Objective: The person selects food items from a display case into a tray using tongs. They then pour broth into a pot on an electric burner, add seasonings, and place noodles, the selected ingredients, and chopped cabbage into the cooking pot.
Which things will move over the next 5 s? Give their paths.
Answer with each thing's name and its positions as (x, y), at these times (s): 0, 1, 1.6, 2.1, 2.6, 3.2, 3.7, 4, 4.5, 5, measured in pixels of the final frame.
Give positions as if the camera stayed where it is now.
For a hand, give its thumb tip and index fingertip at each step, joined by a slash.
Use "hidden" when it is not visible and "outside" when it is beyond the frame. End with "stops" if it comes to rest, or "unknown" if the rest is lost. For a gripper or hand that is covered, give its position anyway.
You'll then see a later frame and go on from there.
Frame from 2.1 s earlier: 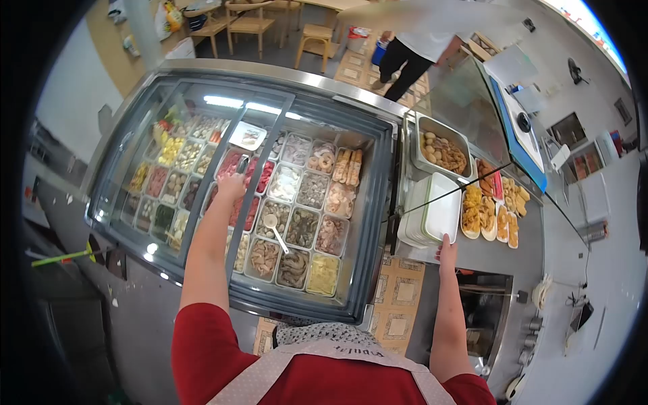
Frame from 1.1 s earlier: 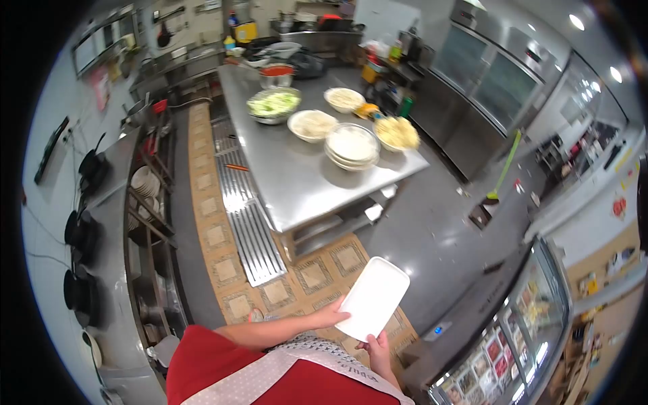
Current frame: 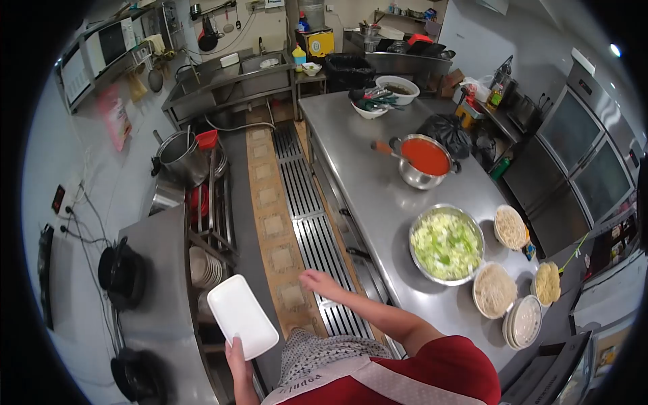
white rectangular tray: (243, 317) (293, 112) (357, 81) (370, 81) (366, 81) (368, 81) (371, 80) (374, 84) (375, 84) (356, 77)
metal tongs: hidden hidden (385, 109) (386, 94) (382, 90) (378, 85) (376, 86) (382, 87) (352, 113) (322, 161)
left hand: (236, 339)/(235, 329) (281, 116)/(283, 123) (348, 83)/(350, 89) (363, 82)/(367, 87) (362, 85)/(366, 89) (364, 85)/(368, 89) (366, 83)/(371, 87) (368, 86)/(372, 91) (367, 88)/(369, 91) (344, 79)/(349, 84)
right hand: (302, 279)/(300, 281) (362, 113)/(360, 115) (379, 107)/(379, 115) (381, 92)/(380, 96) (373, 92)/(377, 94) (375, 85)/(379, 87) (375, 80)/(379, 84) (378, 84)/(382, 86) (348, 114)/(351, 114) (311, 163)/(316, 164)

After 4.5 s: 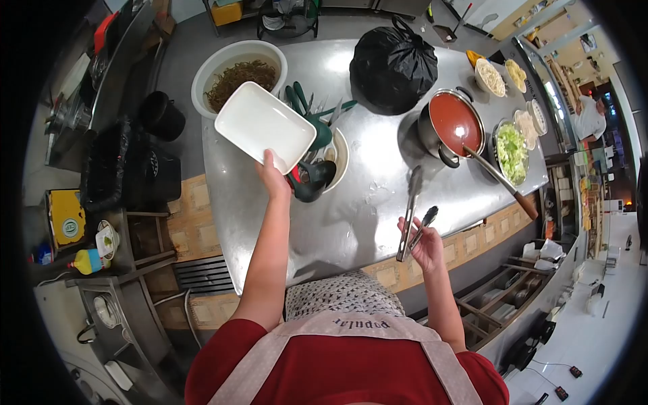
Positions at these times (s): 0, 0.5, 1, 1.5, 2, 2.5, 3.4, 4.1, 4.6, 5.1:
white rectangular tray: (265, 128) (345, 190) (518, 247) (559, 237) (572, 200) (566, 137) (549, 98) (555, 98) stops
metal tongs: (415, 218) (451, 262) (516, 282) (528, 285) (560, 231) (571, 170) (569, 144) (557, 140) stops
left hand: (268, 152)/(265, 146) (343, 227)/(329, 211) (516, 257)/(510, 250) (555, 236)/(554, 235) (571, 200)/(568, 199) (567, 142)/(563, 136) (550, 100)/(548, 100) (557, 98)/(553, 98) stops
right hand: (425, 227)/(415, 219) (452, 274)/(453, 268) (520, 284)/(518, 269) (528, 282)/(523, 284) (562, 231)/(556, 231) (571, 171)/(568, 175) (568, 143)/(567, 148) (556, 139)/(557, 143) stops

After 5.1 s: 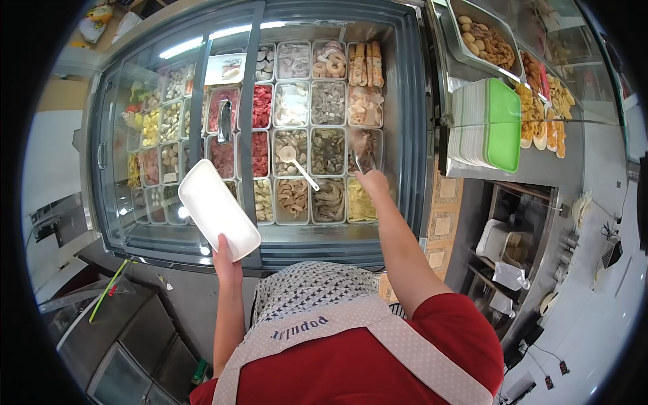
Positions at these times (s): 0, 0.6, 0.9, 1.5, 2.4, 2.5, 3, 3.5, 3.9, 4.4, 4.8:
white rectangular tray: (220, 210) (226, 206) (226, 210) (211, 235) (294, 215) (299, 210) (323, 183) (340, 185) (344, 193) (328, 190) (328, 189)
metal tongs: (363, 163) (375, 185) (368, 181) (357, 263) (363, 208) (363, 210) (368, 199) (369, 208) (354, 209) (363, 210) (374, 211)
yellow food slices: (359, 200) (359, 200) (359, 200) (359, 200) (359, 200) (359, 200) (359, 200) (369, 194) (345, 184) (330, 183) (329, 182)
left hand: (220, 236)/(222, 228) (227, 235)/(228, 227) (225, 240)/(226, 230) (214, 261)/(217, 252) (279, 235)/(281, 231) (283, 229)/(284, 226) (306, 203)/(308, 195) (319, 197)/(320, 189) (324, 207)/(326, 201) (307, 204)/(309, 198) (308, 203)/(311, 197)
right hand: (358, 175)/(369, 182) (370, 180)/(370, 197) (362, 186)/(374, 191) (359, 280)/(361, 273) (361, 219)/(378, 214) (365, 216)/(379, 209) (373, 211)/(373, 212) (371, 222)/(377, 224) (355, 230)/(366, 229) (372, 220)/(375, 220) (377, 229)/(382, 231)

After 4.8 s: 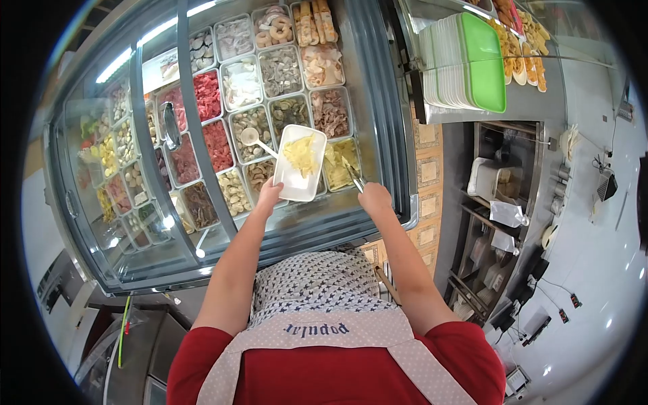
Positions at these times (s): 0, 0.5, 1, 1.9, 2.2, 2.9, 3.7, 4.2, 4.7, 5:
white rectangular tray: (300, 163) (313, 164) (286, 169) (298, 167) (290, 170) (318, 188) (194, 258) (188, 264) stops
metal tongs: (354, 175) (344, 164) (340, 169) (349, 171) (349, 160) (346, 193) (352, 231) (358, 217) stops
yellow food slices: (300, 155) (316, 153) (287, 156) (299, 156) (290, 160) (322, 168) (193, 232) (183, 245) stops
left hand: (283, 183)/(284, 176) (289, 184)/(292, 177) (270, 194)/(271, 186) (281, 189)/(283, 182) (275, 193)/(276, 186) (292, 208)/(296, 199) (209, 286)/(204, 274) (208, 282)/(202, 273) stops
right hand: (362, 195)/(368, 195) (346, 187)/(360, 187) (350, 181)/(354, 179) (358, 180)/(362, 181) (359, 177)/(360, 180) (351, 214)/(366, 214) (358, 254)/(356, 252) (357, 239)/(370, 230) stops

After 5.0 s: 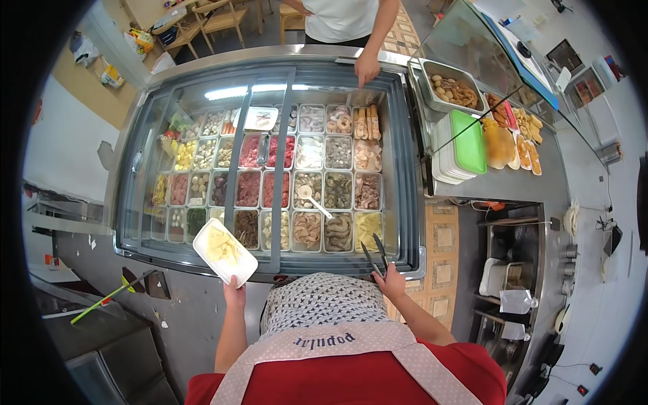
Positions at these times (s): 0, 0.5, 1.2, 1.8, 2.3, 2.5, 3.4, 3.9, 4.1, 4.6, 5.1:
white rectangular tray: (225, 253) (233, 247) (327, 191) (339, 165) (353, 153) (349, 155) (338, 161) (344, 153) (343, 152) (303, 180) (235, 242)
metal tongs: (376, 256) (377, 239) (367, 160) (377, 160) (357, 167) (361, 163) (377, 154) (362, 163) (358, 166) (385, 252) (382, 251)
yellow food slices: (222, 246) (231, 241) (330, 185) (340, 160) (353, 146) (349, 148) (338, 154) (343, 144) (343, 142) (303, 167) (230, 231)
pale pink meat slices: (368, 155) (368, 155) (368, 155) (372, 150) (351, 159) (345, 169) (337, 174) (343, 165) (341, 165) (300, 196) (239, 256)
left hand: (233, 276)/(228, 270) (237, 273)/(232, 266) (316, 206)/(316, 206) (331, 179)/(332, 178) (346, 170)/(347, 167) (342, 170)/(343, 167) (331, 176)/(331, 173) (337, 169)/(337, 166) (334, 172)/(335, 164) (289, 207)/(290, 198) (237, 272)/(234, 261)
right hand: (374, 274)/(388, 271) (375, 255)/(388, 259) (360, 165)/(367, 176) (372, 163)/(374, 170) (354, 177)/(363, 183) (361, 175)/(373, 178) (377, 163)/(384, 168) (364, 175)/(373, 179) (359, 180)/(369, 183) (383, 268)/(397, 269) (379, 268)/(395, 266)

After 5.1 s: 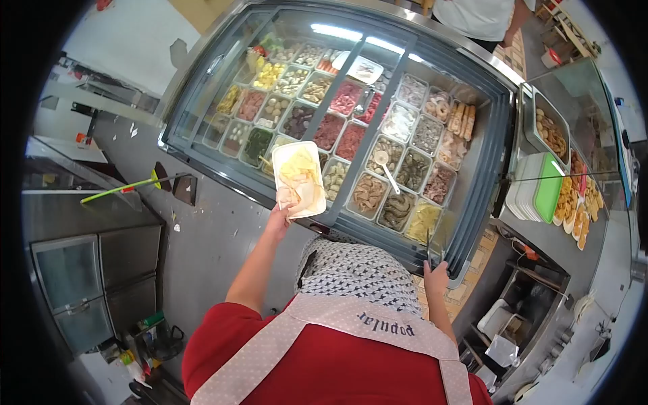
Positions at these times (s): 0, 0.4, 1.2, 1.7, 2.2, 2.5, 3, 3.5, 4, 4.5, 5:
white rectangular tray: (300, 179) (289, 181) (334, 168) (307, 155) (363, 184) (472, 248) (551, 300) (574, 331) (565, 357) (551, 373) (546, 382)
metal tongs: (435, 248) (435, 252) (417, 226) (425, 232) (425, 232) hidden hidden hidden hidden hidden hidden
sliding glass display lid: (297, 111) (297, 111) (297, 111) (305, 106) (361, 117) (419, 146) (402, 132) (402, 132) hidden hidden hidden
yellow food slices: (299, 166) (283, 167) (341, 149) (309, 138) (375, 166) (491, 238) (562, 295) (577, 329) (567, 357) (553, 374) (547, 383)
pale pink meat slices: (298, 194) (290, 195) (315, 185) (300, 181) (337, 200) (433, 248) (527, 296) (564, 331) (562, 356) (550, 371) (544, 382)
left hand: (290, 210)/(290, 198) (285, 210)/(281, 198) (293, 198)/(294, 188) (284, 200)/(286, 190) (304, 208)/(307, 195) (381, 240)/(386, 223) (486, 275)/(490, 266) (541, 309)/(541, 307) (559, 324)/(555, 322) (553, 328)/(550, 329) outside
right hand: (426, 263)/(440, 268) (425, 264)/(440, 268) (410, 231)/(431, 225) (340, 176)/(342, 177) (409, 211)/(410, 211) (465, 238)/(490, 233) (494, 259)/(493, 252) (535, 331)/(537, 325) (539, 357)/(540, 355) (532, 366)/(530, 365) (469, 404)/(467, 402)

